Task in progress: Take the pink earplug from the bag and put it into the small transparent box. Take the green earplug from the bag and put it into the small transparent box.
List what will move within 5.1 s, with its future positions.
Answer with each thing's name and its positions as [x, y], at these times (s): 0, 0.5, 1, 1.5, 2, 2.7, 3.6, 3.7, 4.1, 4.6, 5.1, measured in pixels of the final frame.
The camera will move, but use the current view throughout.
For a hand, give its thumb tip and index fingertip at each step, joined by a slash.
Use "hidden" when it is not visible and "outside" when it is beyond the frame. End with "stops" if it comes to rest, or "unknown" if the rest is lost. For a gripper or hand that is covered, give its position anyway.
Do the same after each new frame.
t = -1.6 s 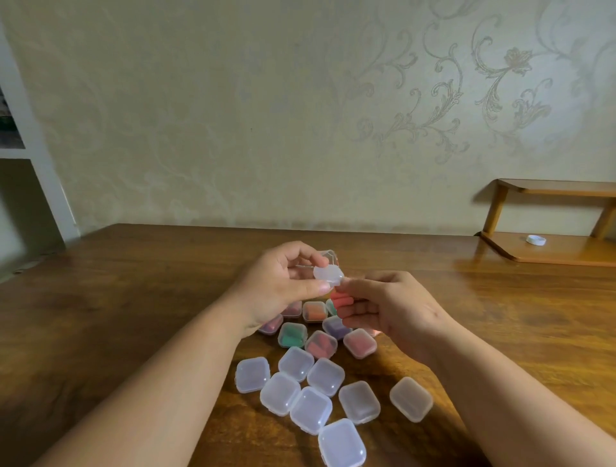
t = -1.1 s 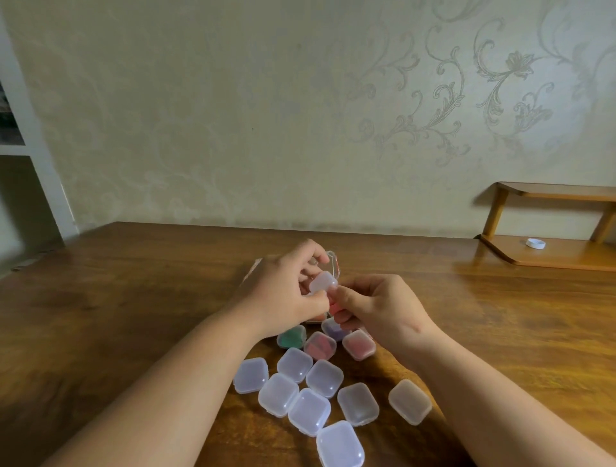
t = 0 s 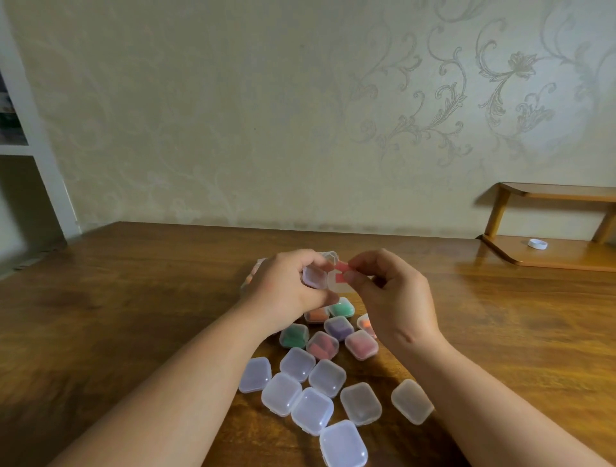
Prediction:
clear plastic bag of earplugs: [325, 257] [325, 257] [325, 257] [325, 257] [325, 257] [325, 257] [325, 257] [325, 257] [289, 274] [300, 232] [311, 250]
small transparent box: [323, 278] [324, 275] [329, 275] [336, 272] [340, 275] [357, 265] [325, 316] stops
pair of pink earplugs: [342, 272] [339, 276] [344, 279] [347, 278] [346, 280] [356, 267] [325, 317] stops
left hand: [339, 291]/[333, 261] [340, 286]/[337, 258] [338, 291]/[335, 262] [303, 255]/[325, 251] [325, 273]/[336, 258] [309, 248]/[317, 243] [246, 259]/[262, 244] [250, 258]/[259, 244] [264, 272]/[244, 273] [276, 257]/[262, 225] [295, 254]/[297, 222]
right hand: [347, 271]/[348, 263] [342, 268]/[344, 264] [358, 258]/[352, 263] [355, 268]/[355, 267] [351, 270]/[352, 266] [359, 257]/[366, 257] [346, 282]/[338, 280] [345, 280]/[334, 276] [303, 275]/[314, 292] [340, 242]/[337, 238] [334, 263]/[325, 263]

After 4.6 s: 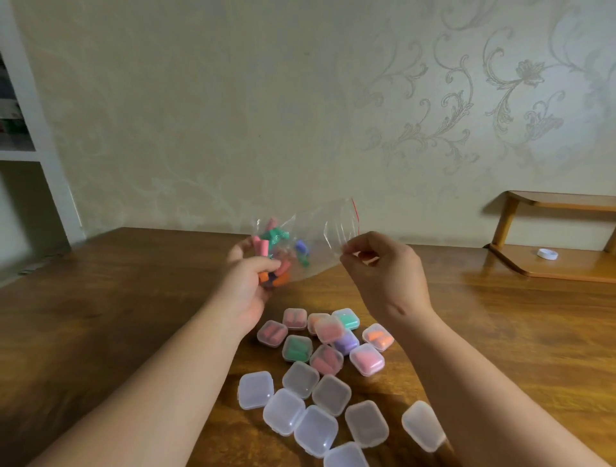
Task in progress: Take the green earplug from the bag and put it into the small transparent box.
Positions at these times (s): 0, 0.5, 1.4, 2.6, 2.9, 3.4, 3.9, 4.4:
clear plastic bag of earplugs: [304, 244] [316, 263] [321, 273] [318, 263] [290, 264] [286, 272] [260, 276] [260, 276]
pair of green earplugs: hidden hidden hidden hidden [351, 261] [341, 267] [341, 287] [337, 276]
left hand: [279, 267]/[266, 233] [299, 264]/[301, 231] [314, 265]/[311, 263] [281, 266]/[282, 242] [264, 266]/[253, 248] [263, 271]/[242, 247] [337, 287]/[346, 274] [327, 281]/[327, 267]
right hand: [345, 253]/[342, 249] [338, 274]/[330, 274] [342, 284]/[323, 279] [335, 261]/[327, 255] [354, 257]/[345, 255] [343, 265]/[341, 255] [342, 284]/[350, 282] [355, 284]/[354, 278]

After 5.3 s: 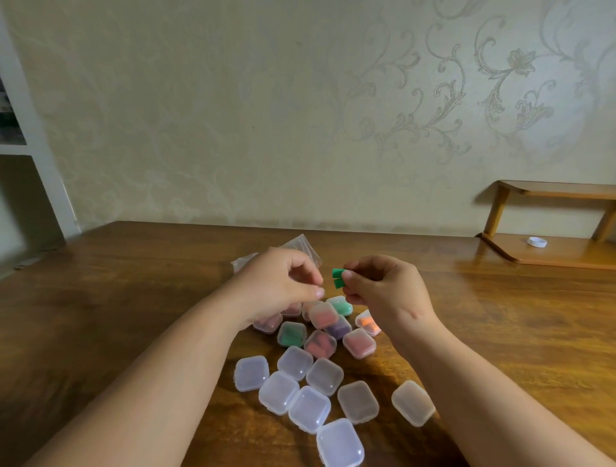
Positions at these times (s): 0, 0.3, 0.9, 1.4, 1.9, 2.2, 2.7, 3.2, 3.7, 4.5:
small transparent box: [295, 362] [295, 363] [317, 321] [315, 280] [325, 275] [323, 265] [324, 274] [320, 271] stops
pair of green earplugs: [339, 277] [339, 278] [348, 276] [347, 289] [349, 279] [345, 284] [337, 291] [340, 283] [348, 258] [330, 272]
left hand: [324, 289]/[327, 282] [309, 353]/[293, 325] [324, 314]/[333, 303] [319, 295]/[327, 269] [329, 276]/[334, 254] [322, 274]/[329, 256] [334, 278]/[324, 263] [302, 262]/[329, 251] [323, 278]/[323, 251] [328, 280]/[327, 252]
right hand: [342, 269]/[344, 264] [344, 268]/[345, 263] [357, 265]/[349, 259] [349, 271]/[339, 276] [331, 281]/[332, 268] [350, 263]/[340, 270] [332, 268]/[331, 273] [344, 268]/[340, 269] [355, 257]/[354, 249] [337, 262]/[337, 256]

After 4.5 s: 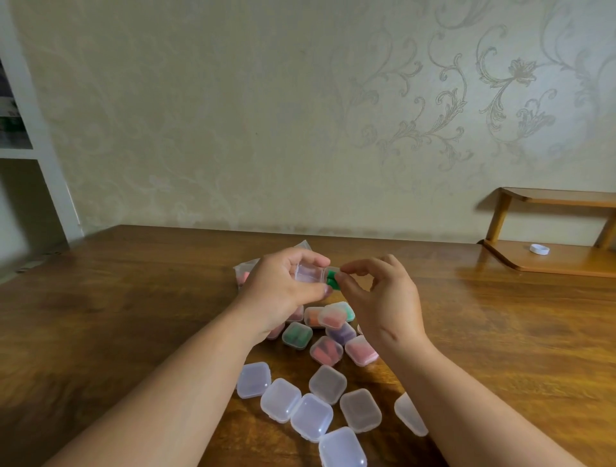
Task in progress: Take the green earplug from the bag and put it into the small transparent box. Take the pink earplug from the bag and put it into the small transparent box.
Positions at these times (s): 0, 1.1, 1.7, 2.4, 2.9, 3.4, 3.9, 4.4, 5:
clear plastic bag of earplugs: [250, 269] [250, 269] [250, 269] [279, 270] [282, 258] [323, 260] [330, 259] [331, 274] [327, 273]
small transparent box: [321, 276] [334, 276] [356, 303] [351, 320] stops
pair of green earplugs: [332, 278] [333, 278] [356, 305] [351, 321] stops
left hand: [330, 286]/[330, 258] [325, 276]/[329, 252] [261, 275]/[273, 257] [261, 281]/[232, 285] [262, 266]/[255, 250] [292, 268]/[294, 243] [305, 275]/[311, 249] [313, 253]/[319, 256] [301, 268]/[311, 246]
right hand: [339, 269]/[339, 263] [342, 262]/[339, 265] [352, 287]/[366, 287] [351, 288]/[351, 293] [359, 275]/[353, 276] [353, 268]/[351, 254] [360, 254]/[358, 248] [380, 258]/[370, 264] [377, 247]/[367, 246]

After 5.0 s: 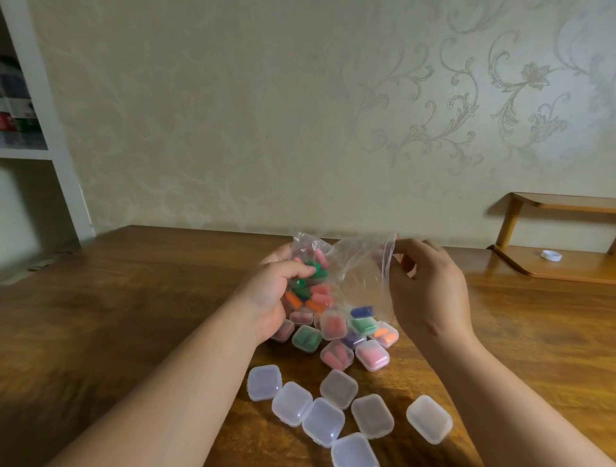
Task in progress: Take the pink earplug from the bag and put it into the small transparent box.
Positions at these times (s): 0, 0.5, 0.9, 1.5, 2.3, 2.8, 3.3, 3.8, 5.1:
clear plastic bag of earplugs: [341, 277] [338, 275] [340, 275] [344, 273] [341, 279] [340, 277] [340, 275] [295, 262] [289, 277]
pair of pale pink earplugs: hidden hidden hidden hidden hidden hidden hidden [366, 264] [332, 272]
left hand: [311, 271]/[322, 249] [317, 250]/[324, 252] [310, 282]/[325, 234] [323, 279]/[322, 234] [313, 294]/[329, 244] [313, 293]/[330, 243] [313, 276]/[321, 245] [284, 265]/[264, 248] [324, 272]/[331, 263]
right hand: [389, 252]/[379, 250] [356, 276]/[345, 277] [356, 284]/[336, 286] [349, 285]/[342, 288] [339, 298]/[335, 285] [339, 287]/[337, 290] [346, 282]/[345, 282] [369, 257]/[369, 266] [367, 272]/[356, 260]

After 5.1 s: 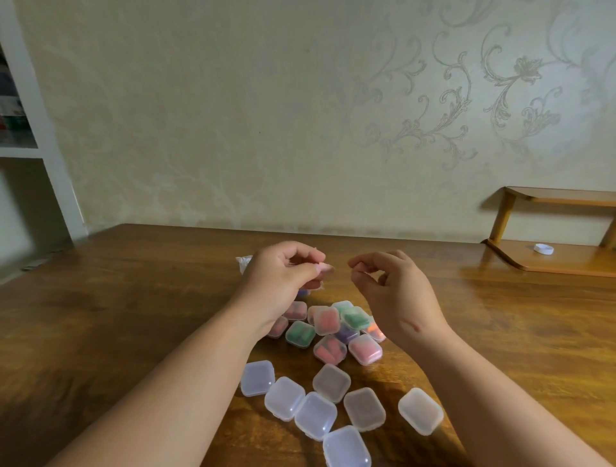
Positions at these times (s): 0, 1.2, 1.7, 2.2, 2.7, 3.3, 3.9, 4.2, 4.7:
small transparent box: [331, 382] [331, 382] [333, 382] [334, 383] [341, 322] [326, 279] [329, 275] stops
pair of pale pink earplugs: [325, 268] [346, 272] [356, 273] [357, 274] [357, 274] [346, 292] [342, 291] [343, 288] [345, 285]
left hand: [317, 267]/[324, 258] [332, 283]/[334, 270] [338, 379]/[352, 365] [339, 373]/[354, 353] [343, 324]/[352, 306] [324, 292]/[330, 274] [331, 285]/[344, 255] [339, 281]/[334, 259] [332, 285]/[329, 271]
right hand: [359, 266]/[349, 255] [343, 267]/[351, 268] [357, 264]/[359, 265] [355, 267]/[357, 266] [360, 265]/[358, 264] [356, 286]/[341, 295] [340, 273]/[336, 284] [349, 271]/[338, 287] [346, 266]/[341, 277]

